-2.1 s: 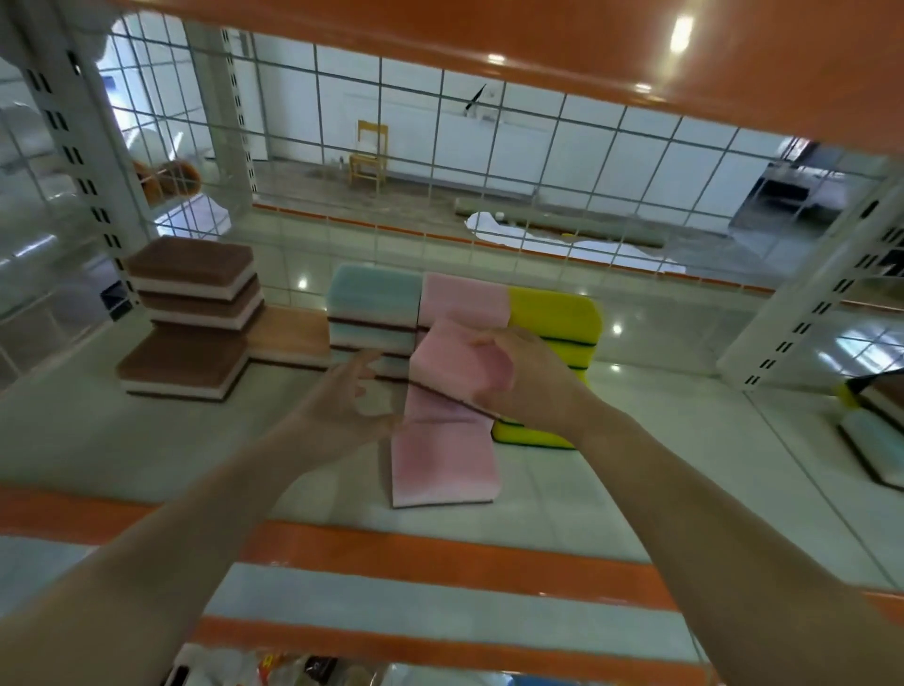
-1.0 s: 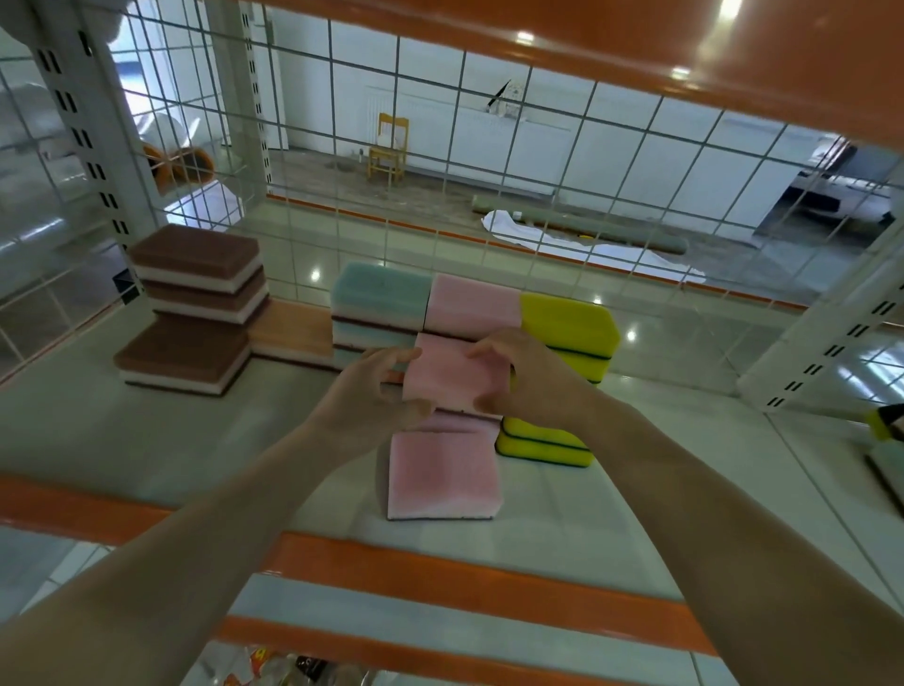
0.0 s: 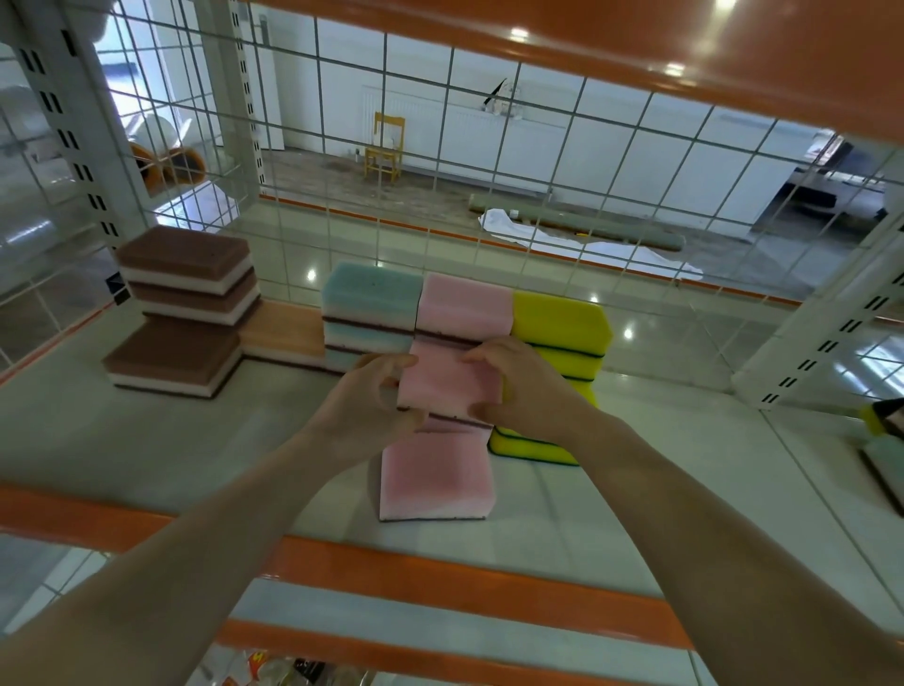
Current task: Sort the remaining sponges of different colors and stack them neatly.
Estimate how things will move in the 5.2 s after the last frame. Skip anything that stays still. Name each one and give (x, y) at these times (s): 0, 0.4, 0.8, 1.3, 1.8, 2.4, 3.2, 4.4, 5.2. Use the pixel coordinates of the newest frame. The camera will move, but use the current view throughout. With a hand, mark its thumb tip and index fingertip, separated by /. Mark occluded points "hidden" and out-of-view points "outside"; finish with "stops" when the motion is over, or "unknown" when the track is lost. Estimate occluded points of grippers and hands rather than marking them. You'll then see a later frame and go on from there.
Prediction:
left hand: (426, 406)/(417, 349) (400, 424)/(380, 375) (420, 494)/(387, 414) (416, 489)/(392, 423) (413, 483)/(391, 419) (434, 465)/(426, 407) (727, 589)/(723, 536) outside outside
right hand: (466, 410)/(459, 354) (471, 418)/(464, 361) (483, 440)/(477, 379) (510, 460)/(503, 402) (509, 466)/(503, 411) (526, 481)/(521, 427) (839, 625)/(817, 559) outside outside

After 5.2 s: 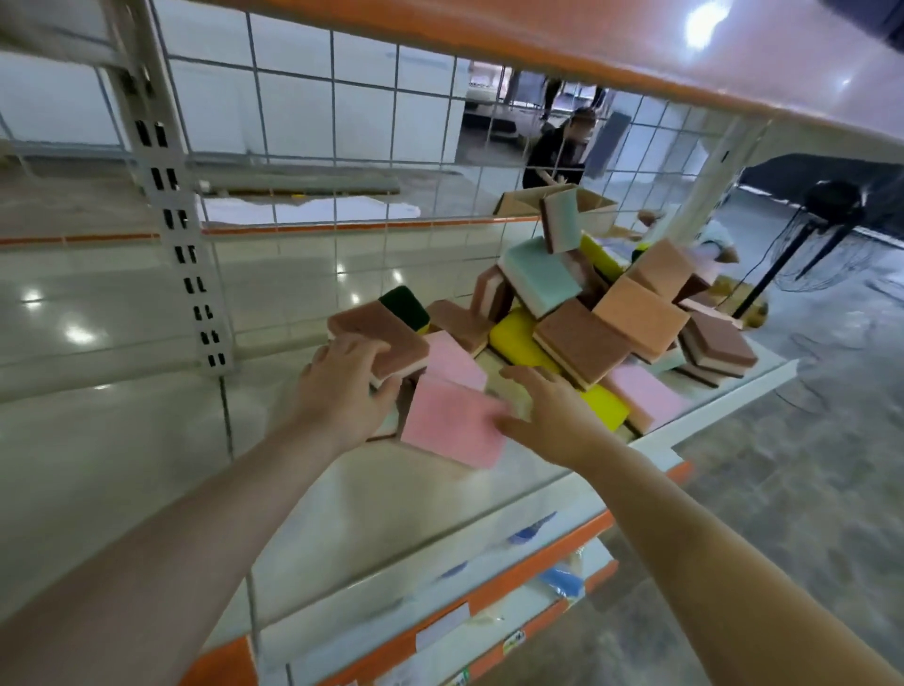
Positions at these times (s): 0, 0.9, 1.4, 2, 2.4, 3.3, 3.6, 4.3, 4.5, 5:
brown and white sponge: (379, 339) (379, 339) (378, 339) (380, 344) (378, 344) (383, 341) (358, 345) (240, 422) (200, 461) (92, 597)
brown and white sponge: (581, 342) (581, 342) (581, 342) (577, 336) (567, 335) (539, 348) (519, 351) (397, 378) (353, 418) (277, 546)
left hand: (393, 376)/(383, 346) (393, 376)/(375, 345) (412, 351)/(366, 314) (402, 345)/(361, 321) (418, 347)/(359, 307) (425, 355)/(353, 295) (403, 357)/(313, 295) (299, 431)/(184, 375) (258, 476)/(144, 408) (141, 635)/outside
right hand: (492, 413)/(498, 361) (507, 377)/(507, 352) (557, 368)/(570, 329) (557, 364)/(566, 323) (542, 343)/(562, 296) (512, 348)/(520, 304) (498, 356)/(504, 307) (358, 386)/(369, 318) (309, 429)/(320, 353) (209, 578)/(232, 471)

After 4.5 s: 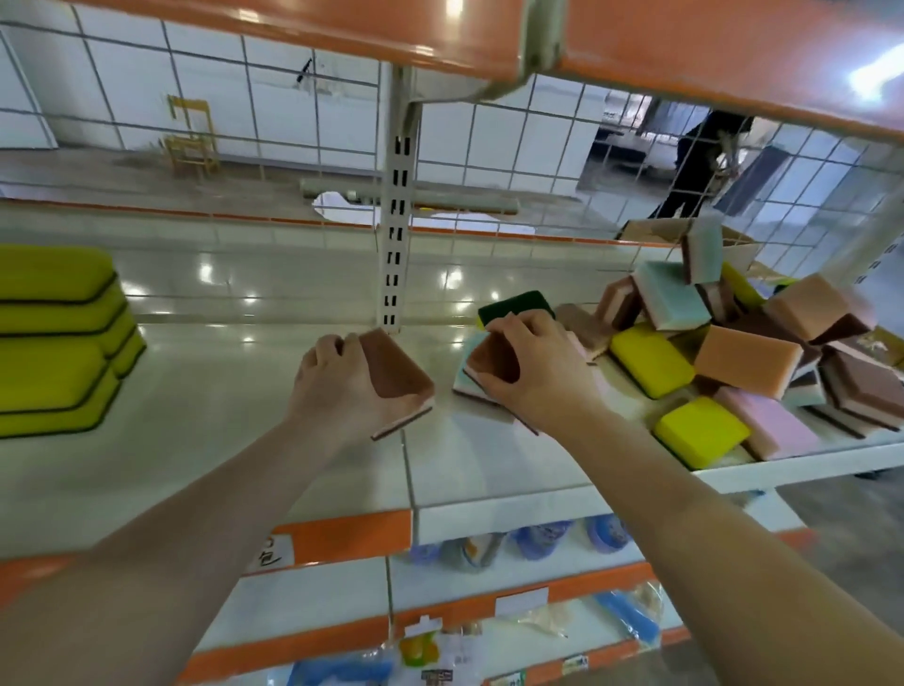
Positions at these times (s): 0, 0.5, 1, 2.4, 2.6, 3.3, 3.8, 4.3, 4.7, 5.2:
brown and white sponge: (388, 380) (319, 452) (235, 562) outside outside outside outside outside outside outside
brown and white sponge: (504, 371) (439, 454) (395, 547) outside outside outside outside outside outside outside
left hand: (437, 393)/(362, 334) (363, 472)/(284, 396) (291, 577)/(172, 486) outside outside outside outside outside outside outside
right hand: (476, 369)/(489, 315) (406, 449)/(425, 383) (354, 538)/(370, 453) outside outside outside outside outside outside outside

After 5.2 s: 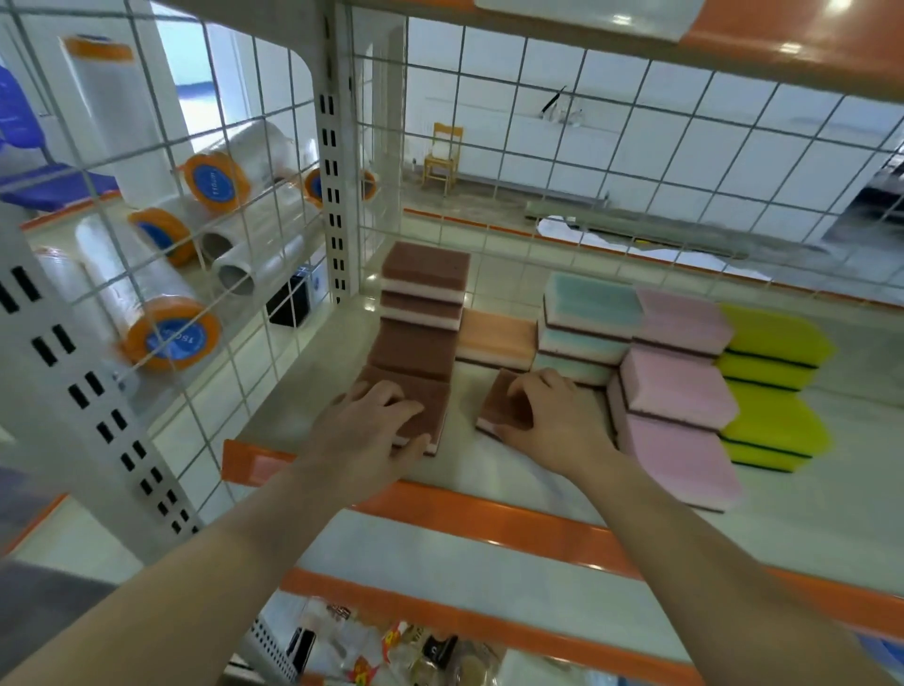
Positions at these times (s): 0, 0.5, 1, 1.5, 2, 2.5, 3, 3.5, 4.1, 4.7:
brown and white sponge: (513, 407) (518, 408) (514, 379) (457, 335) (426, 318) (417, 323) (417, 325) stops
left hand: (429, 434)/(421, 403) (426, 426)/(420, 399) (429, 393)/(422, 353) (397, 351)/(394, 299) (376, 348)/(392, 306) (377, 354)/(390, 318) (372, 365)/(387, 323) (371, 383)/(385, 340) (433, 392)/(449, 374) (585, 458)/(595, 431)
right hand: (489, 422)/(507, 385) (519, 442)/(527, 376) (525, 407)/(530, 349) (466, 361)/(470, 308) (433, 345)/(435, 298) (423, 349)/(424, 307) (422, 348)/(427, 313) (428, 353)/(429, 309) (496, 376)/(491, 344) (669, 463)/(657, 427)

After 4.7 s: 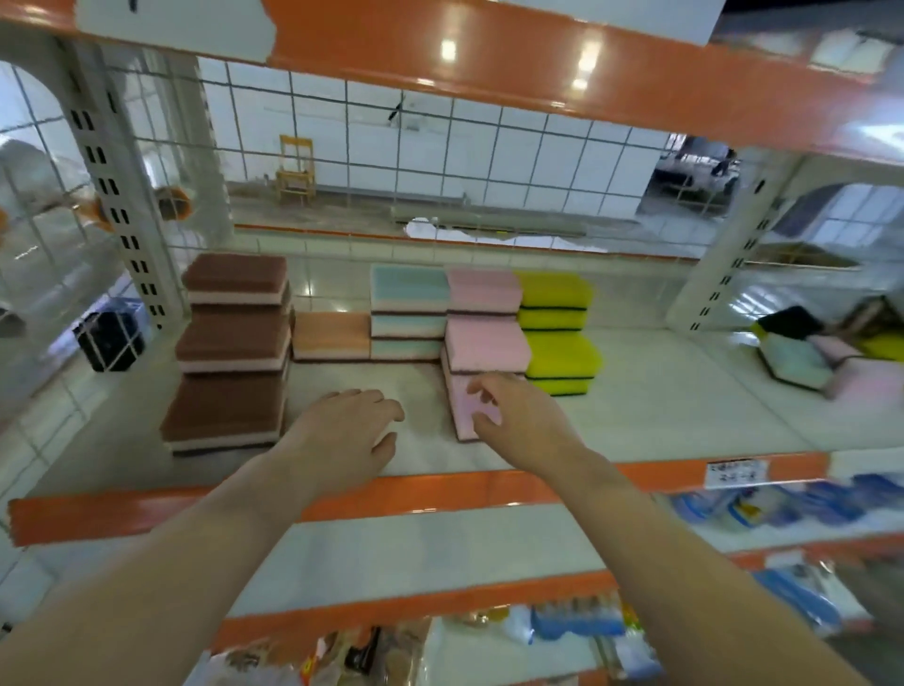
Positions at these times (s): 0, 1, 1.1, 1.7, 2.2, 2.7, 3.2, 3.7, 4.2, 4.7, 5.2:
pink sponge: (866, 382) (866, 382) (866, 382) (866, 382) (866, 382) (866, 382) (867, 382) (873, 371) (845, 366) (826, 361) (817, 367)
pink sponge: (833, 348) (833, 348) (833, 348) (833, 348) (833, 348) (833, 348) (833, 348) (833, 348) (829, 364) (830, 375) (829, 388)
left hand: (404, 419)/(416, 395) (769, 489)/(767, 463) (787, 483)/(782, 460) (848, 411)/(846, 390) (861, 376)/(847, 362) (903, 377)/(875, 350) (884, 374)/(855, 352) (898, 360)/(865, 340) (865, 354)/(833, 337) (844, 357)/(809, 334) (833, 361)/(797, 342)
right hand: (474, 405)/(465, 380) (886, 507)/(858, 472) outside/(879, 477) outside outside outside outside outside/(895, 358) (878, 370)/(860, 343) (867, 385)/(850, 364) (866, 398)/(848, 359)

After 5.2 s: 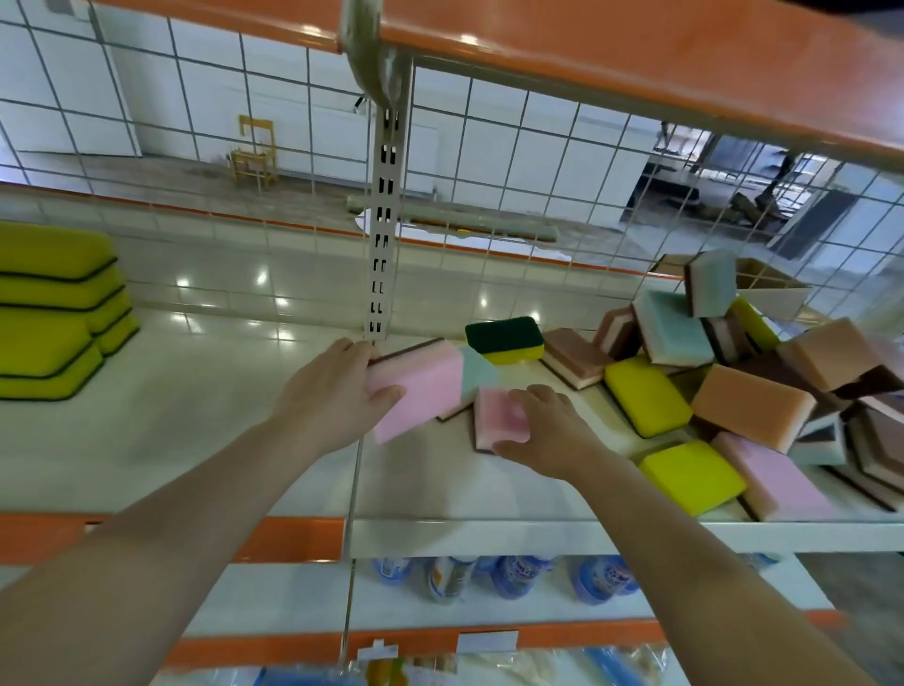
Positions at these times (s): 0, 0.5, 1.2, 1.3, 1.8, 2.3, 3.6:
pink sponge: (414, 388) (407, 391) (378, 399) (359, 401) (233, 422) outside outside
pink sponge: (506, 420) (491, 433) (467, 441) (454, 440) (356, 446) (183, 496) outside
left hand: (401, 380)/(380, 349) (388, 385)/(367, 359) (352, 388)/(337, 365) (331, 389)/(316, 369) (187, 413)/(174, 387) outside outside
right hand: (491, 439)/(507, 382) (480, 447)/(502, 389) (463, 462)/(485, 405) (449, 463)/(472, 407) (334, 475)/(370, 415) (119, 544)/(190, 463) outside

